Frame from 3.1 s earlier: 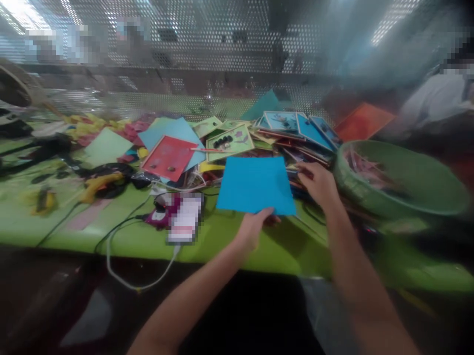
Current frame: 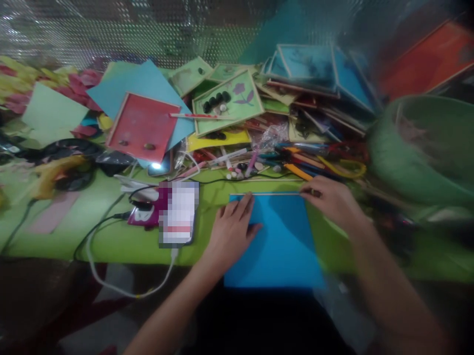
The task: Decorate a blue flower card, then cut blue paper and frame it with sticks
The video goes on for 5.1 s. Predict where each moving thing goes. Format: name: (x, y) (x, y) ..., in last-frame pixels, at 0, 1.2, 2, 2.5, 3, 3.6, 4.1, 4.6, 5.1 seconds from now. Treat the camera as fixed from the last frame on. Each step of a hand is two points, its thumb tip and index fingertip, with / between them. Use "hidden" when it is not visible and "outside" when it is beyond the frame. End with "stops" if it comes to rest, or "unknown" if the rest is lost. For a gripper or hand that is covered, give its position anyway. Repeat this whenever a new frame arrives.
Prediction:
thin wooden stick: (271, 194) (277, 182) (271, 179) stops
dark blue hot glue gun: (393, 217) hidden hidden hidden (425, 228) (284, 203) (270, 198) stops
left hand: (257, 221)/(255, 198) (266, 232)/(262, 207) (260, 226)/(262, 206) (258, 225)/(262, 207) (258, 236)/(257, 217) (259, 243)/(257, 219) stops
right hand: (304, 191)/(300, 193) (303, 185)/(304, 182) unknown

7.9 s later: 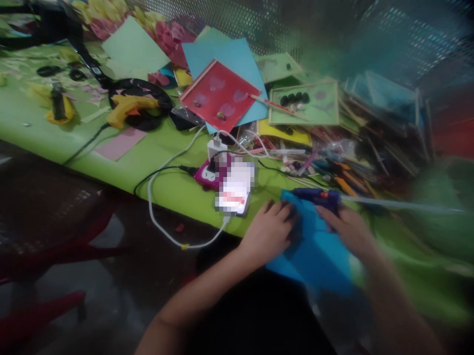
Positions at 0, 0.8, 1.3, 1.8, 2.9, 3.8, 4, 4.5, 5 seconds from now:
dark blue hot glue gun: (322, 198) (330, 201) (332, 202) (333, 202) (342, 205) (343, 207) stops
right hand: (315, 205)/(321, 217) (323, 208)/(323, 220) (326, 208)/(333, 229) (325, 209)/(334, 229) (333, 213)/(342, 234) (336, 215)/(335, 228) (338, 215)/(344, 237) stops

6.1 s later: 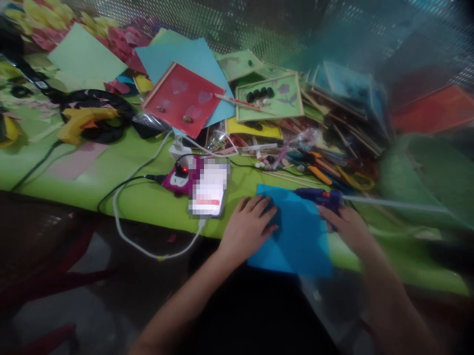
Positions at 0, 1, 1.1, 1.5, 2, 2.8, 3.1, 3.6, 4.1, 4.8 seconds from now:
dark blue hot glue gun: (324, 197) (326, 198) (329, 199) (337, 200) (334, 199) (336, 199) (340, 201) (343, 202) (344, 202) (349, 204)
right hand: (317, 205)/(325, 224) (317, 206)/(325, 222) (320, 206)/(330, 225) (329, 207)/(326, 216) (325, 206)/(334, 228) (327, 207)/(333, 226) (331, 208)/(338, 227) (334, 208)/(342, 228) (335, 210)/(336, 224) (339, 210)/(347, 227)

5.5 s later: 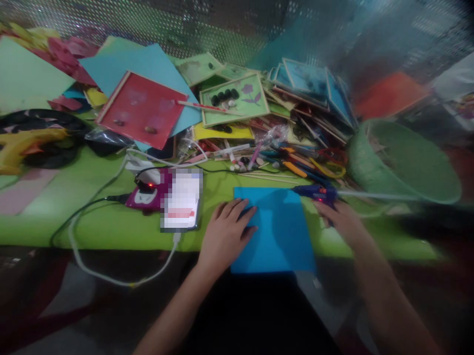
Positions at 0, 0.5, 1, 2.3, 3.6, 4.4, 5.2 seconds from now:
dark blue hot glue gun: (320, 194) (328, 195) (324, 195) (327, 195) (376, 215) (365, 212) (365, 212)
right hand: (313, 200)/(323, 218) (319, 201)/(330, 219) (316, 202)/(324, 217) (317, 202)/(327, 219) (376, 211)/(366, 219) (290, 181)/(285, 183) (284, 183)/(287, 186)

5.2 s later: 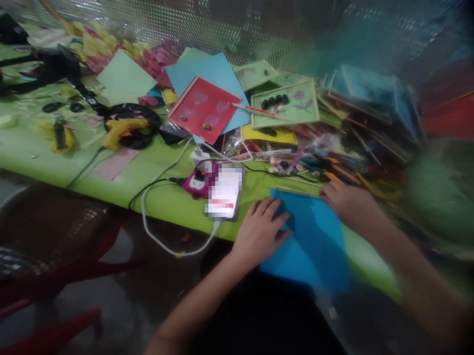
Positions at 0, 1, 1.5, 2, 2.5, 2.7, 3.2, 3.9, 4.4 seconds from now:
left hand: (291, 232)/(290, 213) (290, 230)/(289, 209) (288, 223)/(284, 200) (288, 221)/(285, 198) (287, 220)/(284, 198) (286, 220)/(284, 199) (286, 219)/(284, 196) (285, 218)/(282, 194) (276, 203)/(276, 190)

